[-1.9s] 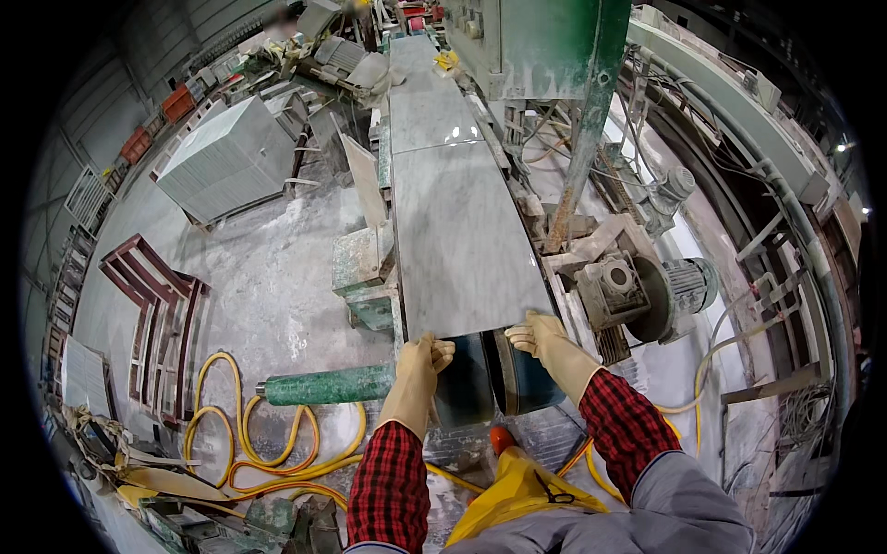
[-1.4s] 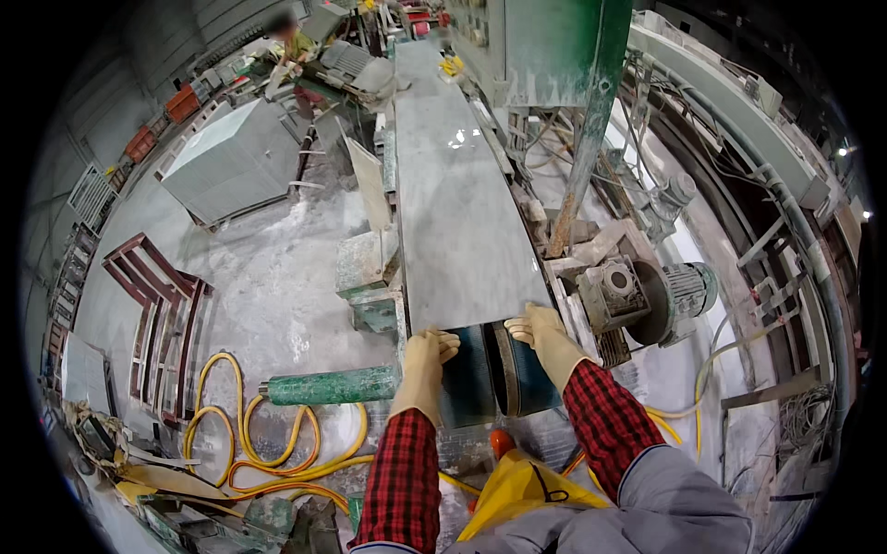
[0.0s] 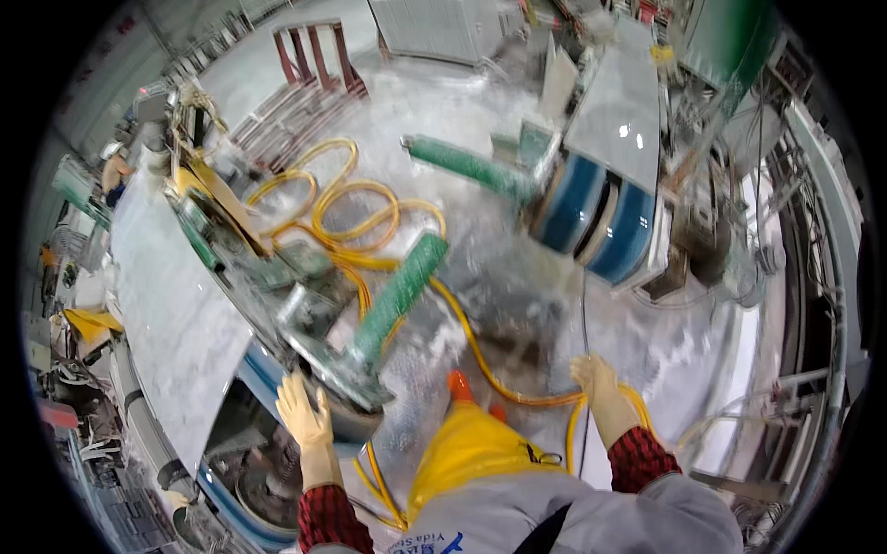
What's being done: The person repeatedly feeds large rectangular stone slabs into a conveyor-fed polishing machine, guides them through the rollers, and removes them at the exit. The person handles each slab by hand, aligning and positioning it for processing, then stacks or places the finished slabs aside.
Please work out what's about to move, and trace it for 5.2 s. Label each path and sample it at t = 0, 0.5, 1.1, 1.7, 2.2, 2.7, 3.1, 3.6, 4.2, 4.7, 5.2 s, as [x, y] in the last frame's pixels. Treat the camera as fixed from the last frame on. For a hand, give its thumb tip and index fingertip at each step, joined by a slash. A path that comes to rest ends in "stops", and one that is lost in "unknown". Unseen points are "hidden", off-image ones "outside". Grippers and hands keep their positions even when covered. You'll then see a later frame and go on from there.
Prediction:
grey-veined marble slab: [183, 367] [183, 367] [183, 367] [183, 367] [183, 367] [183, 367] [183, 367] [183, 367] [183, 367] [183, 367] [210, 393]
left hand: [318, 390]/[295, 373] [318, 394]/[296, 377] [337, 390]/[310, 372] [343, 402]/[319, 372] [341, 404]/[317, 374] [342, 410]/[317, 379] [346, 412]/[321, 380] [353, 418]/[325, 384] [358, 426]/[332, 390] [261, 473]/[261, 461] [263, 540]/[267, 533]
right hand: [591, 351]/[578, 355] [552, 392]/[545, 399] [536, 410]/[529, 411] [552, 476]/[542, 474] [554, 483]/[545, 482] [541, 463]/[533, 463] [550, 458]/[538, 457] [537, 434]/[525, 435] [507, 435]/[499, 436] [291, 451]/[299, 457] [244, 403]/[251, 403]

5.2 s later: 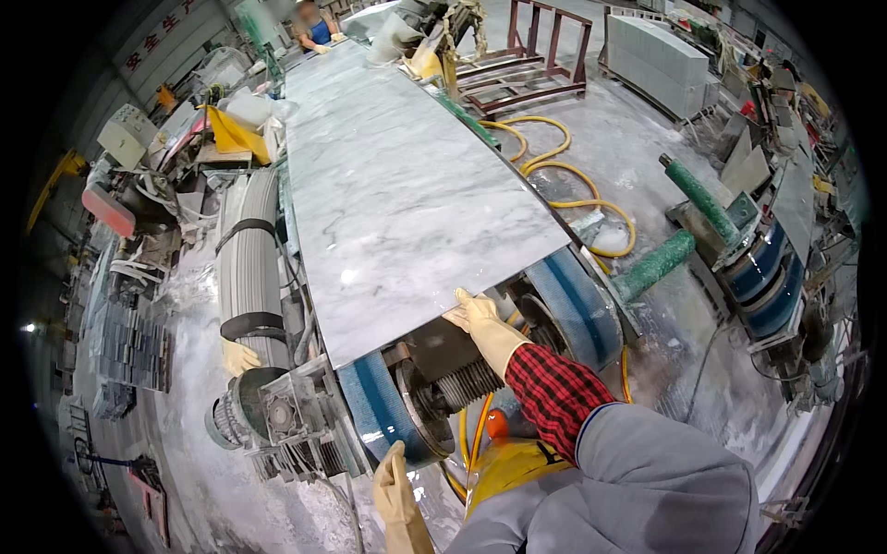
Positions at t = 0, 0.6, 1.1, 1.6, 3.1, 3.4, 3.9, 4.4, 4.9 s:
grey-veined marble slab: [432, 258] [508, 341] [527, 310] [533, 344] [769, 312] [775, 302] [787, 273] [797, 254] [805, 242]
left hand: [398, 454]/[398, 447] [434, 377]/[426, 353] [368, 322]/[365, 309] [438, 321]/[428, 324] [721, 284]/[708, 288] [727, 280]/[712, 282] [726, 273]/[720, 275] [721, 281]/[714, 294] [727, 268]/[717, 283]
right hand: [457, 289]/[457, 294] [531, 416]/[521, 418] [531, 386]/[520, 412] [526, 427]/[518, 439] [760, 341]/[752, 351] [770, 329]/[763, 343] [772, 350]/[775, 335] [765, 345]/[753, 353] [782, 319]/[769, 328]

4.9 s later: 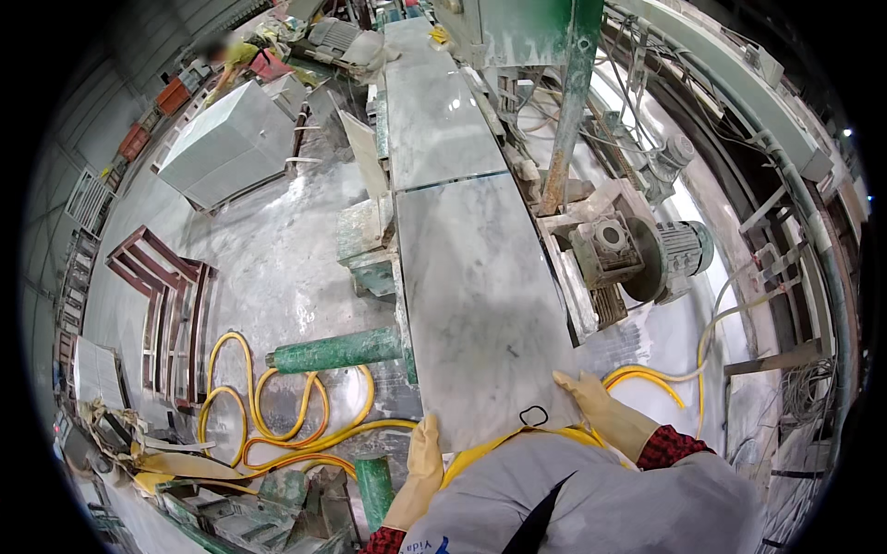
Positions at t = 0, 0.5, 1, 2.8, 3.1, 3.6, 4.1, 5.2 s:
grey-veined marble slab: [480, 301] [476, 269] [467, 240] [451, 420] stops
left hand: [430, 418]/[444, 422] [430, 408]/[443, 408] [431, 407]/[438, 409] outside outside outside outside outside
right hand: [557, 370]/[552, 375] [555, 356]/[553, 363] [552, 361]/[553, 364] [525, 492]/[526, 493] [513, 502]/[515, 501] outside outside outside

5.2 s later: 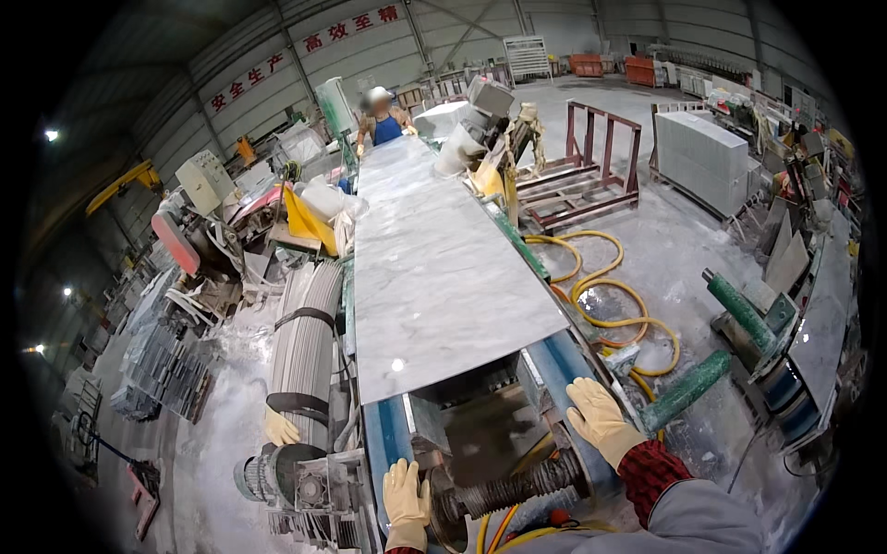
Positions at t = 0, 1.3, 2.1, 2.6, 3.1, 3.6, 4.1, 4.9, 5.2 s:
left hand: [426, 483]/[415, 466] [428, 489]/[416, 471] [427, 490]/[414, 477] [430, 491]/[415, 477] [431, 491]/[417, 474] [432, 494]/[418, 479] [433, 498]/[419, 482] [424, 494]/[416, 482] [412, 461]/[395, 442]
right hand: [573, 412]/[574, 388] [576, 416]/[576, 395] [571, 420]/[570, 400] [577, 425]/[576, 399] [589, 414]/[589, 391] [595, 411]/[589, 396] [588, 422]/[584, 408] [586, 422]/[584, 412] [572, 407]/[569, 392]

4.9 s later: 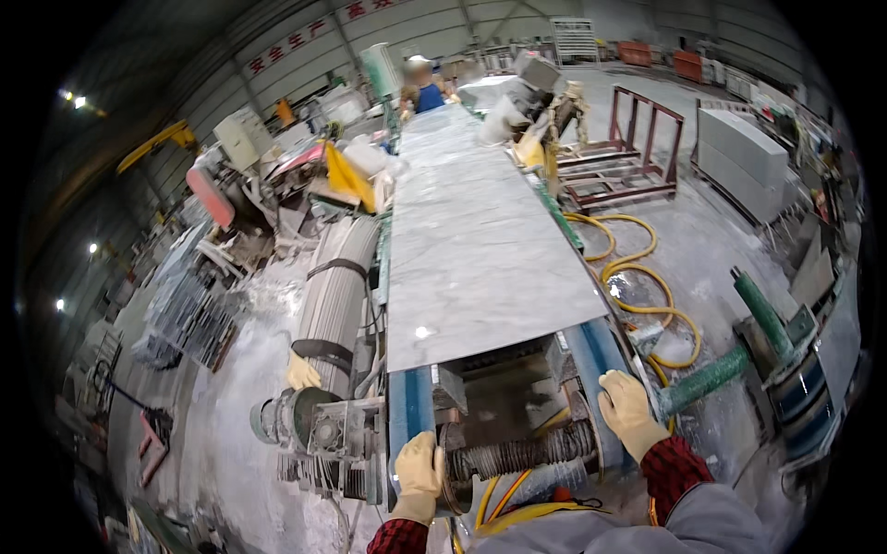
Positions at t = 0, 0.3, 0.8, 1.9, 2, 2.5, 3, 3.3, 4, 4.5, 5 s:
left hand: [440, 449]/[434, 436] [432, 415]/[419, 393] [435, 422]/[423, 402] [435, 426]/[424, 407] [434, 426]/[424, 407] [435, 429]/[424, 410] [437, 427]/[428, 407] [433, 427]/[424, 411] [433, 431]/[423, 414] [427, 436]/[419, 419] [427, 439]/[419, 423]
right hand: [607, 394]/[606, 382] [596, 376]/[594, 361] [596, 384]/[594, 364] [603, 383]/[598, 368] [602, 385]/[598, 369] [604, 387]/[600, 371] [609, 389]/[602, 373] [599, 394]/[596, 376] [599, 396]/[597, 379] [608, 397]/[606, 382] [607, 400]/[604, 384]

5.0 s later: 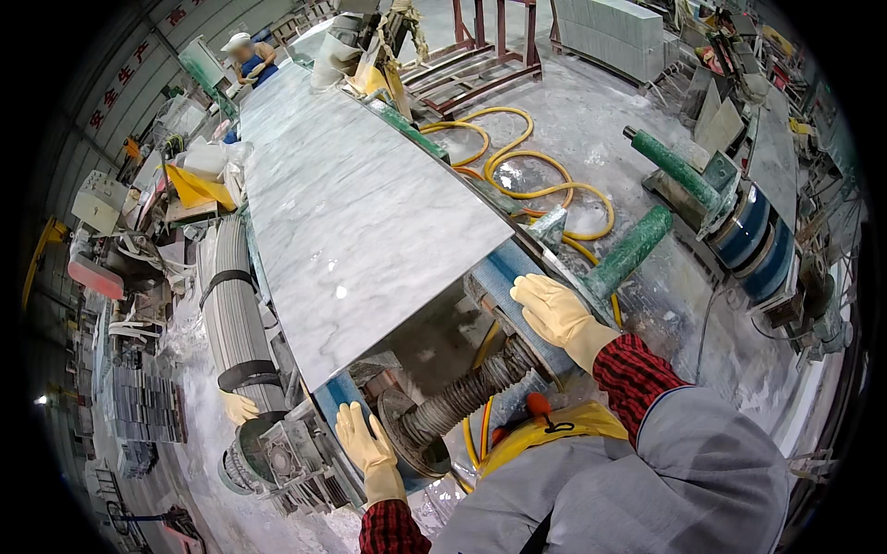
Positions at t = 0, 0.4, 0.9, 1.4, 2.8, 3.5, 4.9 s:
left hand: [370, 418]/[355, 406] [372, 419]/[356, 407] [373, 422]/[357, 410] [373, 425]/[358, 411] [379, 431]/[363, 419] [382, 435]/[365, 422] [387, 442]/[369, 429]
right hand: [530, 308]/[518, 293] [531, 310]/[521, 298] [533, 310]/[524, 298] [535, 310]/[526, 300] [541, 317]/[529, 304] [544, 322]/[531, 306] [549, 331]/[536, 313]

